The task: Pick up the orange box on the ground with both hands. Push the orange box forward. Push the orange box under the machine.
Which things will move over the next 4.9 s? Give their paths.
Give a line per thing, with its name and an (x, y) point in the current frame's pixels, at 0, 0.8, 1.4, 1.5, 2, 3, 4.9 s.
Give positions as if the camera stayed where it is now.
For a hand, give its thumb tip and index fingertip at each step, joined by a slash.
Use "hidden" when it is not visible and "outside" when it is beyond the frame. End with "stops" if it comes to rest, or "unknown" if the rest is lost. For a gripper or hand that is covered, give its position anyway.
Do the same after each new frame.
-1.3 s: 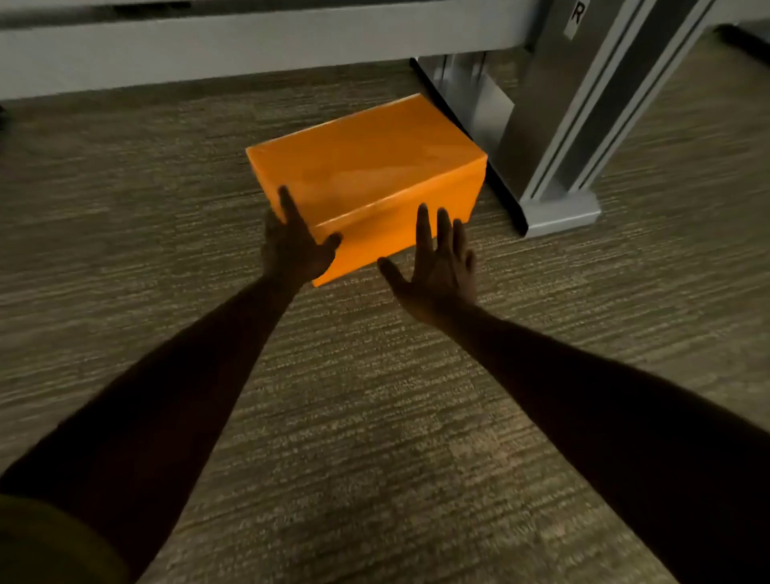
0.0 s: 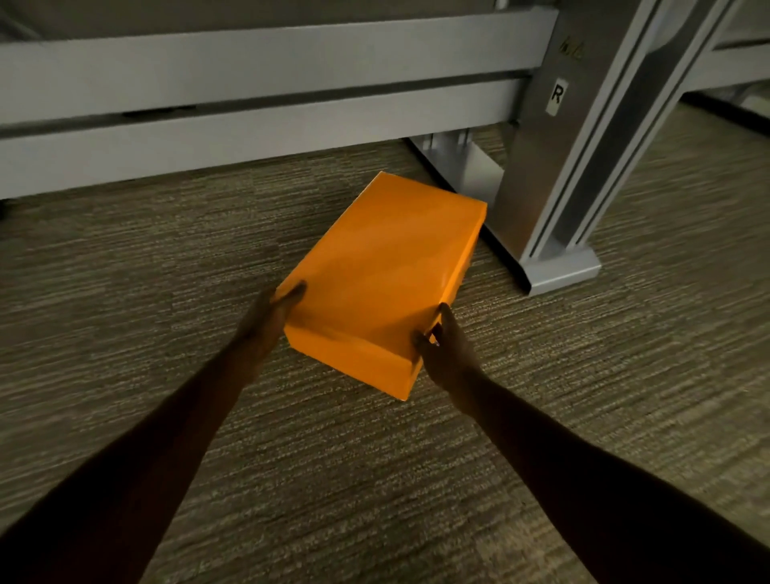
orange box: (383, 277) (426, 332) (426, 336) (427, 337) (357, 337) outside outside
left hand: (299, 281)/(295, 287) (341, 326)/(343, 331) (348, 324)/(360, 323) (337, 343)/(355, 349) (270, 402)/(272, 377) outside outside
right hand: (420, 333)/(436, 303) (483, 307)/(502, 306) (494, 311)/(495, 315) (507, 318)/(505, 334) (414, 327)/(427, 310) outside/(25, 426) outside

